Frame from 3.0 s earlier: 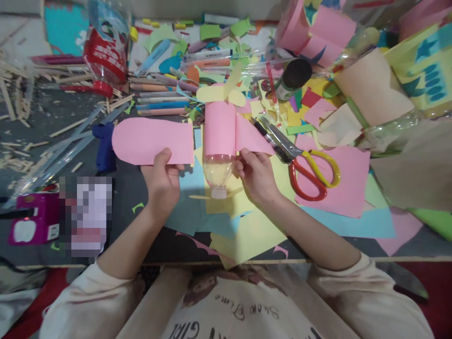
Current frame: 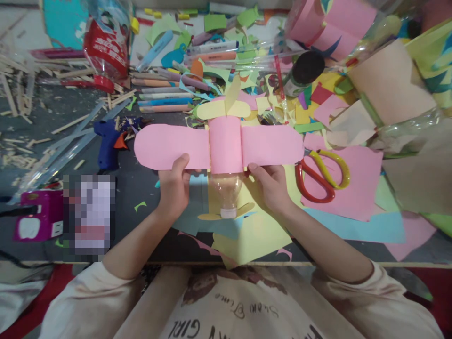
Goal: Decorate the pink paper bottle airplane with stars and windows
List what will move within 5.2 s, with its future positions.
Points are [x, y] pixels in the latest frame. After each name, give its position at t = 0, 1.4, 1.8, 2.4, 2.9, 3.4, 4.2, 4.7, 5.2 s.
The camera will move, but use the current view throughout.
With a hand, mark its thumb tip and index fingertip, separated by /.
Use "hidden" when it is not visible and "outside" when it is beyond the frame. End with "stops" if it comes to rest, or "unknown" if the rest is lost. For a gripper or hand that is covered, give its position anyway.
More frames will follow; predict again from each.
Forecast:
left hand: [190, 154]/[180, 156] [198, 158]/[186, 165] [200, 159]/[192, 163] [202, 159]/[194, 160] [202, 160]/[191, 152] [202, 160]/[192, 149] [203, 162]/[198, 161] [202, 162]/[195, 163] [206, 161]/[197, 172]
right hand: [244, 164]/[246, 170] [245, 165]/[246, 169] [239, 168]/[245, 170] [238, 169]/[242, 169] [239, 169]/[242, 169] [237, 168]/[242, 171] [235, 171]/[243, 172] stops

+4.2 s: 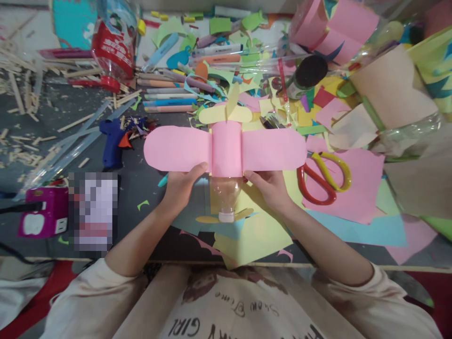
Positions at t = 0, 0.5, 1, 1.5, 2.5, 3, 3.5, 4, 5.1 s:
rounded pink paper wing: [177, 150] [177, 149] [178, 150] [198, 152] [198, 152] [206, 156] [195, 155] [194, 147] [189, 150]
left hand: [206, 162]/[201, 161] [205, 162]/[198, 163] [209, 161]/[200, 172] [212, 160]/[203, 155] [214, 161]/[199, 143] [214, 163]/[196, 140] [198, 154]/[184, 138] [197, 164]/[218, 158] [207, 160]/[212, 143]
right hand: [238, 171]/[246, 172] [239, 171]/[245, 172] [238, 172]/[245, 172] [238, 171]/[246, 169] [239, 171]/[244, 174] [238, 170]/[244, 173] [246, 163]/[247, 171] [266, 157]/[298, 130] [247, 169]/[242, 145]

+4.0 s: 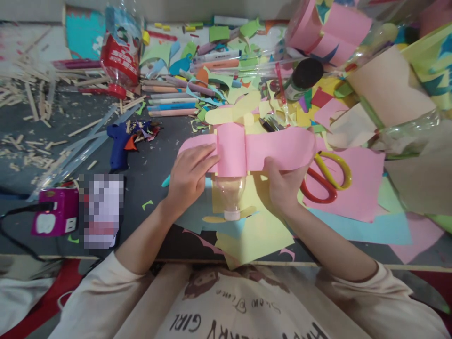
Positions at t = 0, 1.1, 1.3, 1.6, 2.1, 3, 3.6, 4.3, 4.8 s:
pink paper bottle airplane: [232, 157] [228, 157] [227, 157] [228, 158] [227, 157] [229, 163] stops
rounded pink paper wing: [196, 148] [191, 151] [191, 152] [192, 152] [192, 151] [199, 165] [200, 165] [203, 170] [201, 171]
left hand: [199, 164]/[219, 158] [208, 160]/[213, 144] [208, 161]/[214, 145] [208, 162]/[216, 146] [209, 162]/[216, 146] [214, 171]/[214, 140] [217, 174]/[215, 140] [219, 178]/[212, 143] [219, 177]/[206, 145]
right hand: [266, 157]/[296, 130] [247, 169]/[241, 146] [245, 169]/[241, 146] [246, 169]/[239, 147] [245, 170]/[237, 146] [245, 176]/[242, 146] [245, 177]/[240, 147] [247, 170]/[239, 151] [245, 171]/[239, 153]

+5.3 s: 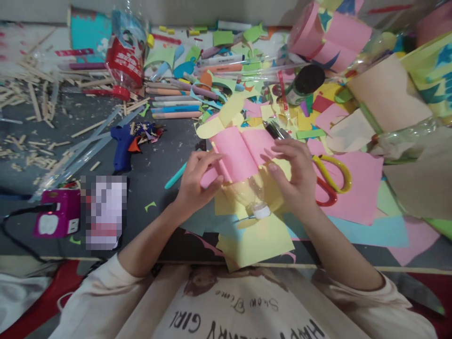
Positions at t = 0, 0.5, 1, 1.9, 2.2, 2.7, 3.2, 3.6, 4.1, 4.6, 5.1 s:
pink paper bottle airplane: [237, 159] [236, 151] [245, 123] [247, 148] [248, 153] [244, 149] [240, 150] [245, 111] [244, 100] stops
rounded pink paper wing: [209, 172] [210, 167] [241, 166] [250, 185] [253, 193] [247, 190] [243, 189] [241, 158] [244, 139] [241, 143] [241, 143]
large yellow paper sheet: [267, 190] [267, 190] [267, 190] [267, 190] [267, 190] [267, 190] [267, 190] [267, 190] [267, 190] [244, 186] [245, 184]
left hand: [226, 178]/[225, 157] [208, 170]/[199, 141] [198, 162]/[182, 136] unknown
right hand: [266, 169]/[263, 154] [242, 187]/[257, 156] [279, 150]/[283, 119] [280, 165]/[270, 141] [285, 169]/[273, 147] [286, 162]/[274, 143] [282, 163]/[271, 143] [283, 140]/[279, 111] [274, 128]/[274, 105] [243, 182]/[237, 173] [250, 175]/[250, 153]

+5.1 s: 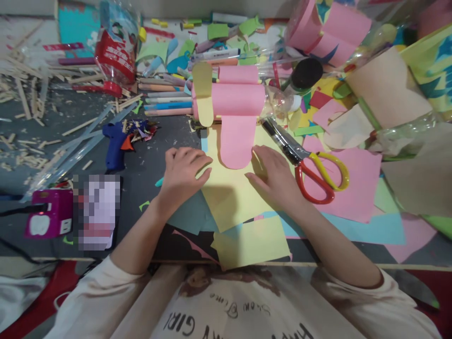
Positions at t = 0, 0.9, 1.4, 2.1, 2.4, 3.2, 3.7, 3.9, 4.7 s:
small yellow paper piece: [251, 242] [287, 214] [232, 165] [231, 200] [229, 197] [236, 152] [238, 204] [237, 193] [233, 195]
large yellow paper sheet: [240, 183] [266, 204] stops
left hand: [208, 166]/[210, 165] [212, 169]/[211, 153] [206, 160]/[202, 143] [220, 171]/[220, 171] [215, 164]/[209, 167] [220, 171]/[212, 151] [222, 177]/[219, 179] [223, 171]/[220, 164] [217, 163]/[220, 161]
right hand: [247, 173]/[247, 150] [290, 208]/[297, 205] [246, 171]/[251, 166] [235, 171]/[242, 172] [244, 165]/[251, 174] [262, 149]/[272, 150] [251, 183]/[238, 168] [238, 175]/[242, 160] [247, 165]/[244, 159]

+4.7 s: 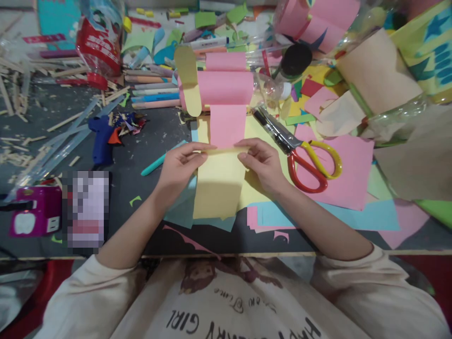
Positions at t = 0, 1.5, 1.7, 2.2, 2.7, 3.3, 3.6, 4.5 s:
small yellow paper piece: [220, 183] [226, 180] [227, 185] [229, 182] [231, 186] stops
left hand: [207, 154]/[211, 152] [221, 164]/[212, 165] [225, 163]/[215, 162] [221, 159]/[226, 152] [217, 163]/[230, 161] [225, 155]/[228, 156] [227, 156]/[229, 159] [220, 155]/[218, 139]
right hand: [236, 154]/[235, 149] [239, 148]/[243, 150] [240, 151]/[241, 146] [237, 158]/[235, 152] [242, 151]/[232, 156] [234, 156]/[235, 159] [235, 157]/[236, 159] [233, 158]/[234, 156]

